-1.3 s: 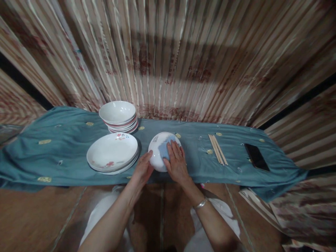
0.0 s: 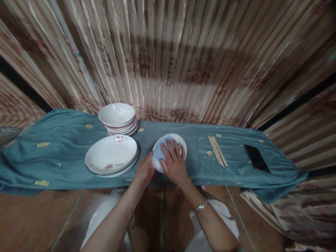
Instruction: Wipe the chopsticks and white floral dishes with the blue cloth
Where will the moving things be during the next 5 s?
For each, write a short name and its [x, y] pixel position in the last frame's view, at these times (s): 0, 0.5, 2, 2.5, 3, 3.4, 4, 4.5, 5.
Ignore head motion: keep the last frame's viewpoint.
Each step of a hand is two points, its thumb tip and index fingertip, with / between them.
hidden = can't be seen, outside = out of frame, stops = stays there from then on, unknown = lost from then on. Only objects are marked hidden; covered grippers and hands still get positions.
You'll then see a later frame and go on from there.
white floral plate: [169, 152] [167, 153] [171, 150] [166, 153] [164, 154] stops
blue cloth: [162, 148] [175, 145] [156, 152] [175, 142] [176, 156] [172, 163] [157, 159] [152, 152] [150, 144]
left hand: [154, 151]/[158, 149] [154, 150]/[158, 148] [152, 150]/[155, 147] [155, 150]/[158, 150] [151, 150]/[155, 148] [150, 153]/[153, 150] [150, 152]/[155, 150] [147, 150]/[154, 149] [149, 149]/[154, 150]
right hand: [162, 159]/[161, 144] [174, 154]/[179, 140] [156, 161]/[152, 150] [176, 142]/[175, 134] [177, 158]/[182, 149] [170, 168]/[177, 157] [158, 172]/[155, 159] [153, 156]/[151, 145] [150, 150]/[147, 145]

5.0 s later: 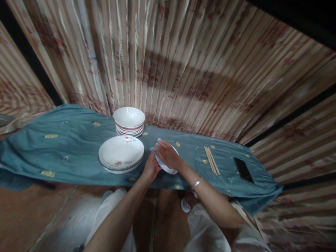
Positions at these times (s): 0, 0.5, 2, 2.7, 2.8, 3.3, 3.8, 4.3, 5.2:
white floral plate: [167, 157] [166, 159] [165, 158] [168, 160] [168, 159] [168, 159] [163, 154] [165, 154] [173, 147]
blue cloth: [157, 146] [158, 148] [161, 165] [163, 148] [170, 152] [178, 159] [170, 164] [163, 162] [178, 159]
left hand: [157, 150]/[161, 152] [158, 154]/[159, 154] [159, 157]/[160, 157] [165, 158]/[165, 157] [164, 158]/[165, 157] [163, 156]/[162, 155] [160, 152]/[159, 151] [161, 153]/[161, 151] [171, 154]/[172, 154]
right hand: [157, 152]/[154, 147] [158, 146]/[155, 148] [163, 169]/[162, 157] [162, 142]/[158, 144] [166, 140]/[161, 142] [178, 147]/[174, 148] [176, 159]/[177, 154] [159, 170]/[169, 159] [183, 158]/[184, 147]

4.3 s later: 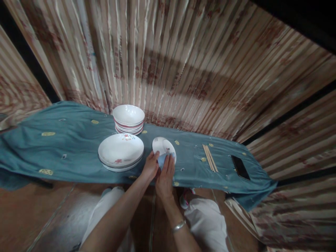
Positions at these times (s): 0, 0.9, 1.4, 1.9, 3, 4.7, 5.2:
white floral plate: [164, 151] [173, 145] [182, 150] [178, 153] [181, 156] [192, 142] [194, 139]
blue cloth: [163, 160] [178, 157] [185, 165] [183, 169] [169, 152] [192, 163] [194, 159]
left hand: [161, 151]/[161, 149] [170, 151]/[172, 151] [168, 152]/[166, 150] [172, 157]/[170, 154] [172, 160]/[166, 152] [189, 145]/[181, 141] [191, 145]/[186, 140]
right hand: [159, 167]/[168, 156] [183, 156]/[183, 145] [191, 156]/[191, 153] [192, 156]/[190, 157] [171, 157]/[166, 150] [196, 151]/[196, 157] unknown

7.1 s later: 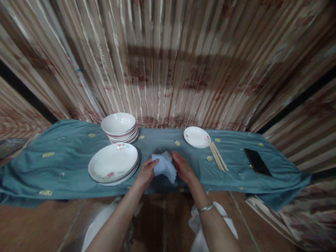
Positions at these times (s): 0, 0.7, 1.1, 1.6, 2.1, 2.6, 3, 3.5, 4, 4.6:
blue cloth: [164, 166] [163, 164] [156, 178] [144, 182] [141, 191] [166, 198] [191, 157] [173, 160] [161, 154] [168, 177]
white floral deep plate: [113, 162] [113, 162] [113, 162] [114, 163] [108, 165] [133, 167] [170, 165] stops
left hand: [161, 160]/[161, 160] [153, 163]/[153, 159] [104, 166]/[98, 154] [101, 170]/[93, 162] [94, 176]/[84, 165] [125, 182]/[104, 167] [162, 172]/[151, 157] [160, 167]/[153, 155] stops
right hand: [173, 155]/[170, 152] [170, 157]/[167, 155] [150, 161]/[147, 158] [131, 165]/[132, 154] [129, 169]/[132, 154] [158, 172]/[158, 157] [191, 153]/[195, 143] [176, 164]/[172, 160] [161, 157]/[157, 154] [170, 179]/[169, 181]

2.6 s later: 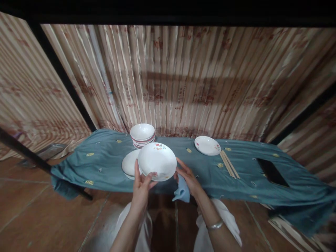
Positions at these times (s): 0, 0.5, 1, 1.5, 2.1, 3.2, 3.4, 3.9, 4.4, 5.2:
blue cloth: [182, 190] [202, 160] [186, 164] [176, 157] [182, 176] [177, 152] [173, 155] [177, 169] [188, 169] [174, 159]
white floral deep plate: [157, 162] [184, 165] stops
left hand: [153, 171]/[135, 161] [178, 170]/[167, 159] [176, 166]/[169, 158] stops
right hand: [175, 167]/[174, 158] [202, 157]/[205, 149] [189, 167]/[185, 163] [176, 159]/[173, 156] [184, 178]/[183, 180] [179, 155]/[175, 150] [175, 158]/[171, 154] [178, 171]/[175, 173] [191, 173]/[190, 175] [176, 166]/[170, 162]

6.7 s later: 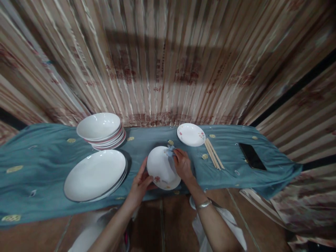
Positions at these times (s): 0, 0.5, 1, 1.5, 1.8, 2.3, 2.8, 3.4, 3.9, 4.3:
blue cloth: [171, 155] [162, 148] [146, 166] [160, 185] [168, 183] [176, 164] [168, 156] [163, 178] [178, 162] [168, 151]
right hand: [176, 156]/[171, 150] [161, 157]/[158, 147] [150, 173]/[143, 170] [162, 194]/[161, 191] [171, 191]/[168, 189] [176, 171]/[172, 170] [166, 167]/[161, 158] [167, 186]/[162, 187] [178, 171]/[173, 171] [167, 162]/[163, 152]

